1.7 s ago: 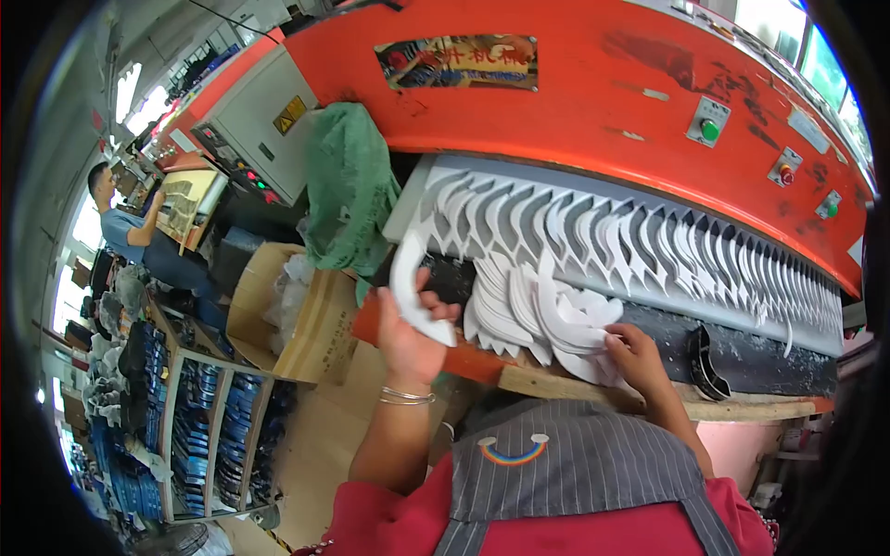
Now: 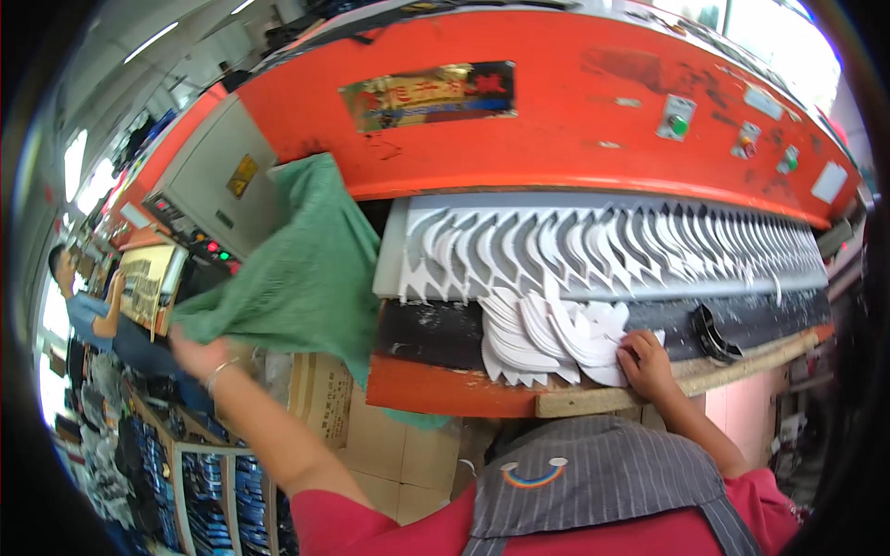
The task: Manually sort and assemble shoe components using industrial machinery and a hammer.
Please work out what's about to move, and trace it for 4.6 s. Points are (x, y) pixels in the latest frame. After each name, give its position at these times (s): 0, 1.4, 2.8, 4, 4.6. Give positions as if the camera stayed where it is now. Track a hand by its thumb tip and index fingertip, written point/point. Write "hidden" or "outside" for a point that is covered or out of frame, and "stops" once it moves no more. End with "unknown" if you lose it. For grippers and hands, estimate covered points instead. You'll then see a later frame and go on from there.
green woven sack: (309, 271) (412, 382) stops
bunch of white cut pieces: (515, 336) (546, 338) hidden hidden hidden
left hand: (183, 322)/(181, 311) (555, 312)/(522, 318) (598, 540)/(596, 541) outside (576, 545)/(570, 545)
right hand: (623, 353)/(626, 347) (596, 336)/(602, 326) (594, 355)/(574, 341) (602, 343)/(585, 315) (602, 346)/(587, 320)

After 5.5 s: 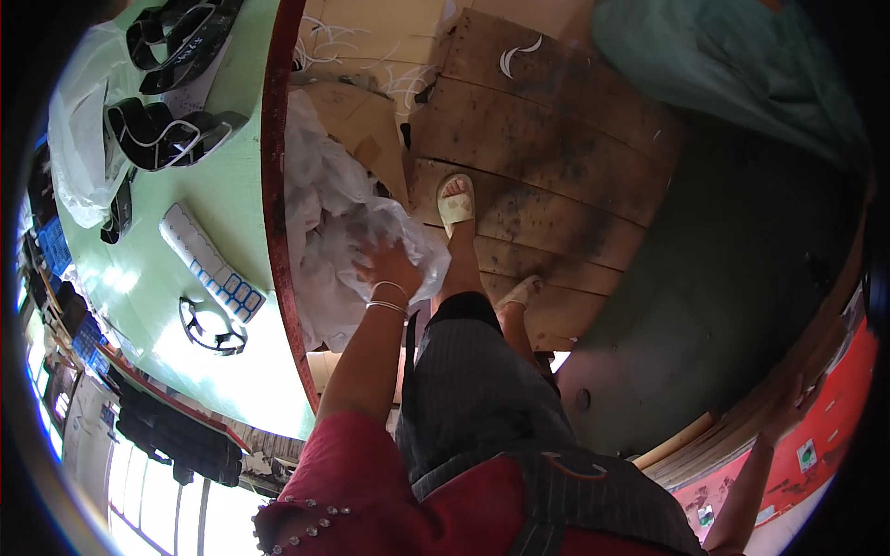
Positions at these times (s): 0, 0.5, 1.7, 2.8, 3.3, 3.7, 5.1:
translucent plastic bag: (389, 250) (380, 248) (364, 300) (552, 453) (645, 422) (717, 402) (603, 438)
left hand: (414, 263)/(394, 239) (421, 285)/(412, 252) (415, 311)/(407, 320) (618, 510)/(619, 503) (425, 336)/(415, 325) (572, 387)/(584, 339) (501, 426)/(514, 434)
right hand: (802, 383)/(813, 367) (796, 393)/(808, 374) (805, 369)/(823, 361) (532, 439)/(506, 388) (764, 486)/(772, 478) unknown

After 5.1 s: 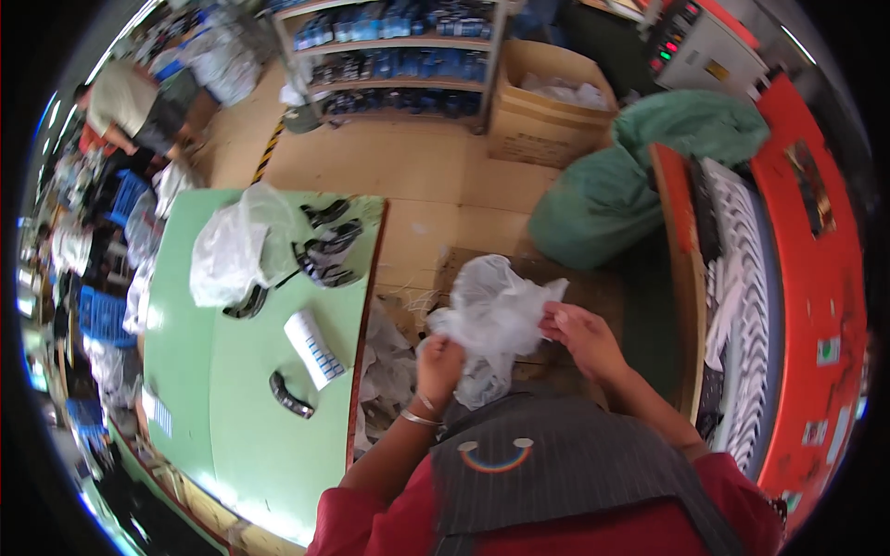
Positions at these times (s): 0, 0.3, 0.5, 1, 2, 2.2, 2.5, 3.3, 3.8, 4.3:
large bunch of white cut pieces: (723, 320) (723, 320) (723, 320) (723, 320) (718, 321) (715, 323) (709, 325) (719, 340) (682, 290) (587, 298)
translucent plastic bag: (489, 320) (500, 325) (530, 319) (565, 306) (528, 281) (542, 329) (569, 311) (612, 256) (693, 249) (623, 239)
left hand: (461, 339)/(467, 344) (426, 314)/(427, 311) (476, 319)/(472, 306) (512, 281)/(518, 266) (587, 316)/(579, 314) (596, 326)/(585, 326) (590, 331)/(589, 321) (621, 205)/(611, 220) (686, 227)/(682, 246) (606, 218)/(597, 209)
right hand: (560, 316)/(545, 311) (565, 317)/(562, 308) (566, 322)/(575, 320) (687, 322)/(702, 282) (722, 315)/(715, 264) (731, 330)/(727, 297) (731, 334)/(729, 310) (731, 374)/(741, 356) (700, 329)/(682, 281) (598, 292)/(571, 268)

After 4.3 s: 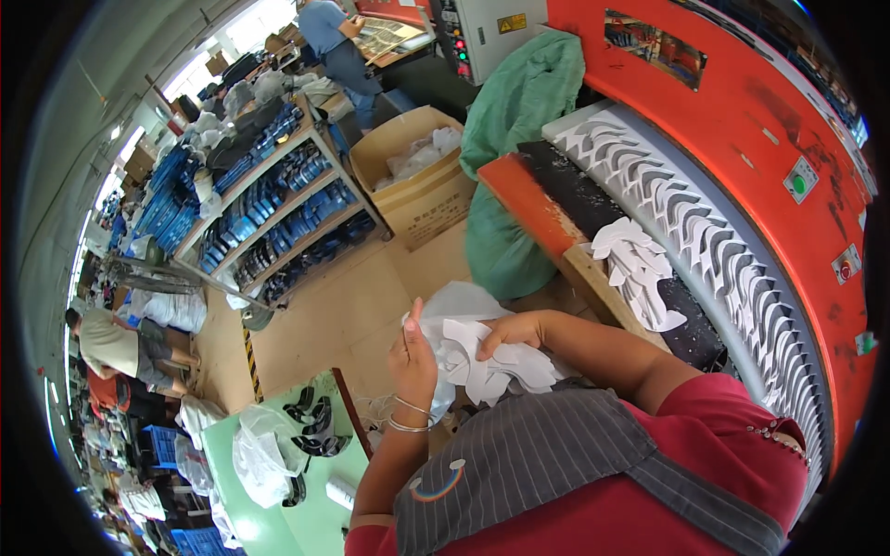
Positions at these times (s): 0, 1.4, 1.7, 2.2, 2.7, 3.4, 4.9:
large bunch of white cut pieces: (489, 361) hidden (510, 353) (491, 358) (516, 352) (509, 343) (504, 362)
bunch of white cut pieces: (631, 260) (631, 260) (631, 260) (633, 271) (643, 286) (697, 251) (516, 350)
translucent plastic bag: (456, 317) (534, 343) (498, 345) (487, 358) (511, 348) (518, 333) (506, 354)
left hand: (416, 324)/(422, 308) (451, 343)/(475, 332) (427, 343)/(455, 330) (420, 364)/(443, 354) (439, 352)/(464, 344) (452, 332)/(474, 323) (454, 352)/(467, 349)
right hand: (483, 360)/(464, 345) (497, 324)/(491, 341) (534, 318)/(516, 300) (644, 294)/(613, 242) (662, 308)/(628, 242) (708, 270)/(706, 240) (569, 326)/(567, 299)

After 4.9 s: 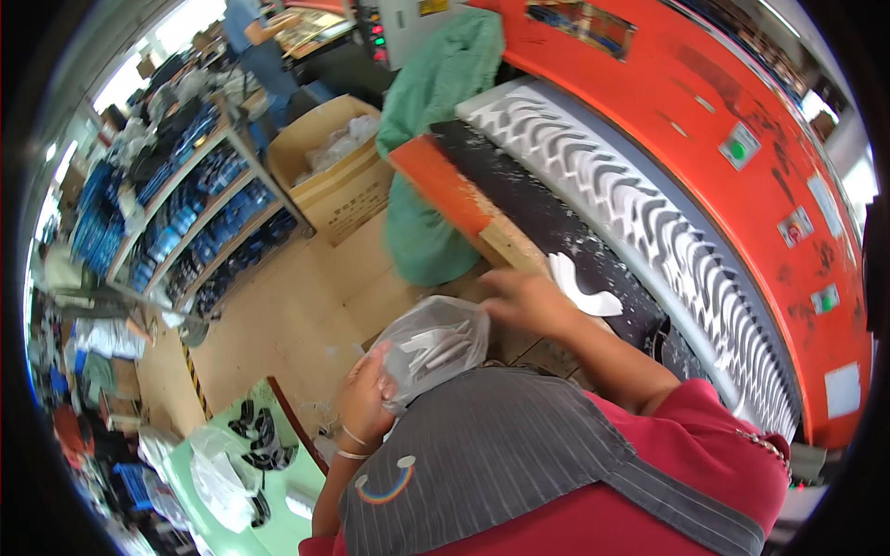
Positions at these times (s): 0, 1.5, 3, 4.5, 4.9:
large bunch of white cut pieces: (431, 356) (373, 399) (302, 524) (284, 524) (284, 524)
bunch of white cut pieces: (439, 345) (369, 391) (296, 519) (287, 519) (287, 519)
translucent plastic bag: (431, 347) (367, 387) (309, 526) (286, 527) (286, 527)
curled white and blue label sheet: (302, 503) (302, 503) (302, 503) (254, 485) hidden
left hand: (376, 352)/(391, 346) (313, 413)/(323, 396) (334, 547)/(337, 551) (289, 477)/(292, 476) (289, 453)/(293, 453)
right hand: (495, 312)/(492, 283) (422, 375)/(390, 357) (430, 363)/(420, 355) (464, 371)/(471, 367) (451, 385)/(461, 379)

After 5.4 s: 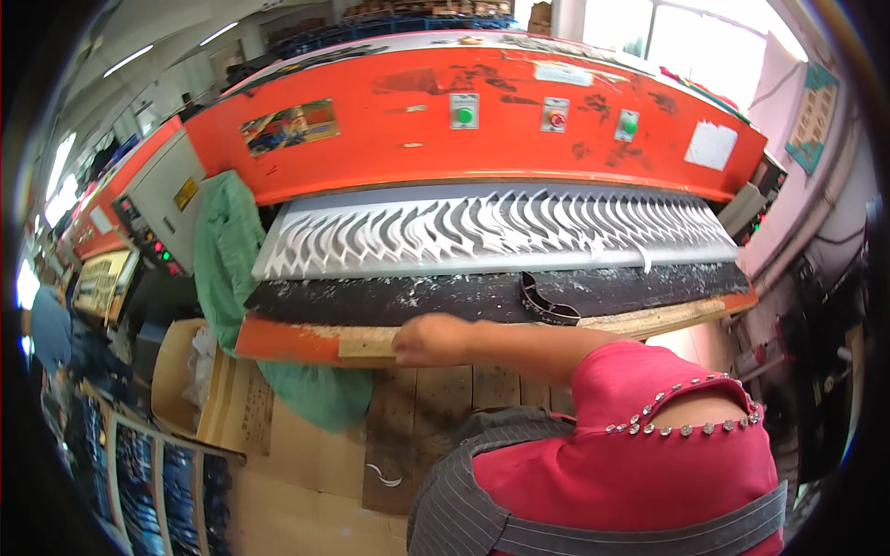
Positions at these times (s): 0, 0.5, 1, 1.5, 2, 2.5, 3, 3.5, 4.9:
black curved cutting die: (544, 304) (544, 304) (544, 304) (544, 304) (544, 304) (544, 304) (544, 304) hidden (292, 231)
large white sheet with cutouts: (508, 229) (508, 238) (470, 236) (538, 221) (553, 223) (582, 236) (601, 247) (540, 248) (321, 244)
left hand: (298, 527)/(298, 528) (253, 497)/(250, 500) (348, 237)/(344, 236) (342, 230)/(334, 238) (342, 232)/(329, 226) (332, 238)/(323, 237) (324, 271)/(321, 271) (345, 268)/(337, 270) (291, 268)/(281, 261)
right hand: (410, 359)/(405, 350) (594, 217)/(604, 215) (628, 225)/(631, 222) (613, 228)/(623, 229) (598, 215)/(609, 223) (611, 251)/(618, 261) (617, 263)/(625, 276) (527, 337)/(528, 326) (308, 239)/(292, 236)

